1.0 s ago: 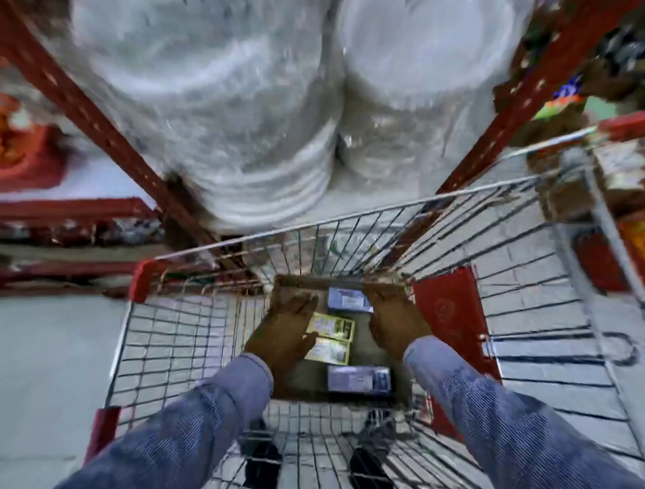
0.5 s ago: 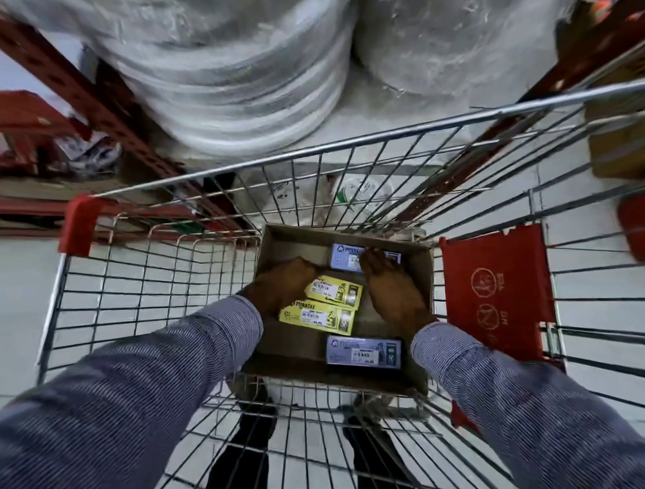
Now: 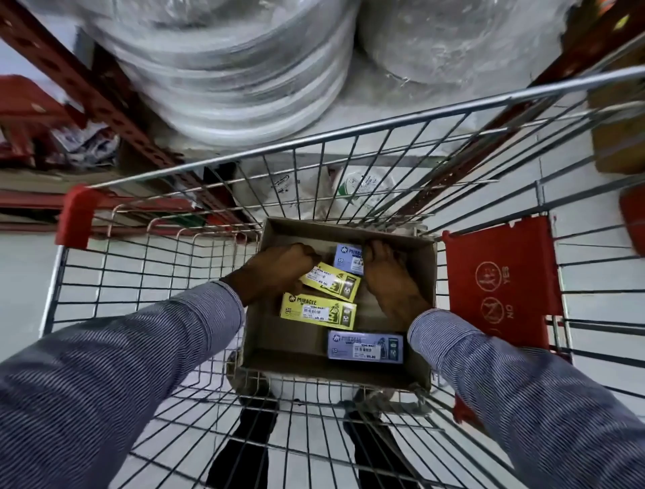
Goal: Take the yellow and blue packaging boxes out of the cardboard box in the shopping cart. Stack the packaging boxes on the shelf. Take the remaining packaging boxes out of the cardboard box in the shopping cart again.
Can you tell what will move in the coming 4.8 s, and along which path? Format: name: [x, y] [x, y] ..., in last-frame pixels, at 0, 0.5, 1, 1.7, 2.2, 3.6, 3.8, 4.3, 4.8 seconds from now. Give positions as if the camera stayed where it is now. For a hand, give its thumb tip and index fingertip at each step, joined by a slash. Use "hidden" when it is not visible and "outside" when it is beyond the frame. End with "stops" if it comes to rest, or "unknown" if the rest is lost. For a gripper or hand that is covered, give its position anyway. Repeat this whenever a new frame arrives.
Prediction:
yellow packaging box: [329, 280] [240, 264] hidden hidden hidden hidden hidden hidden hidden
blue packaging box: [359, 261] [377, 193] hidden hidden hidden hidden hidden hidden hidden
yellow packaging box: [319, 311] [319, 311] [319, 311] [319, 311] [319, 311] [319, 311] [319, 311] [324, 310] [240, 191]
blue packaging box: [365, 347] [365, 347] [365, 347] [365, 347] [365, 347] [365, 347] [365, 347] [358, 344] [409, 263]
left hand: [306, 285]/[322, 257] [177, 318]/[232, 223] unknown
right hand: [384, 282]/[370, 246] [367, 247]/[392, 192] unknown

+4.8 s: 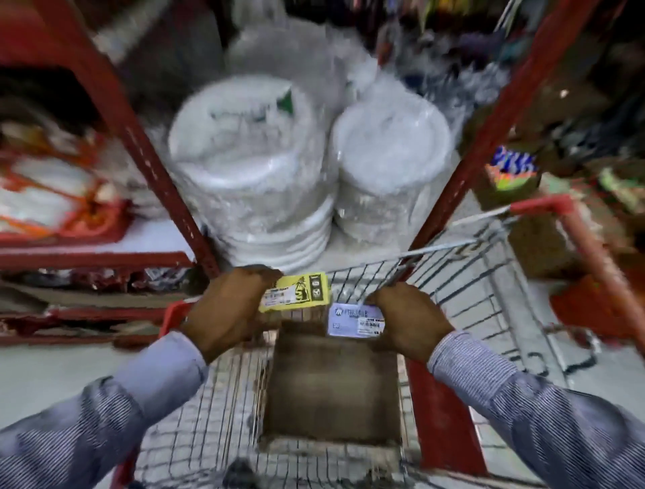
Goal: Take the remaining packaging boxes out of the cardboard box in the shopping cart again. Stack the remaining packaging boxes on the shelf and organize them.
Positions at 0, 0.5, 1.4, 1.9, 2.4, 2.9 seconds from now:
blue packaging box: [359, 322] outside hidden outside outside outside
left hand: [287, 323]/[285, 282] outside unknown
right hand: [365, 344]/[373, 316] outside outside unknown

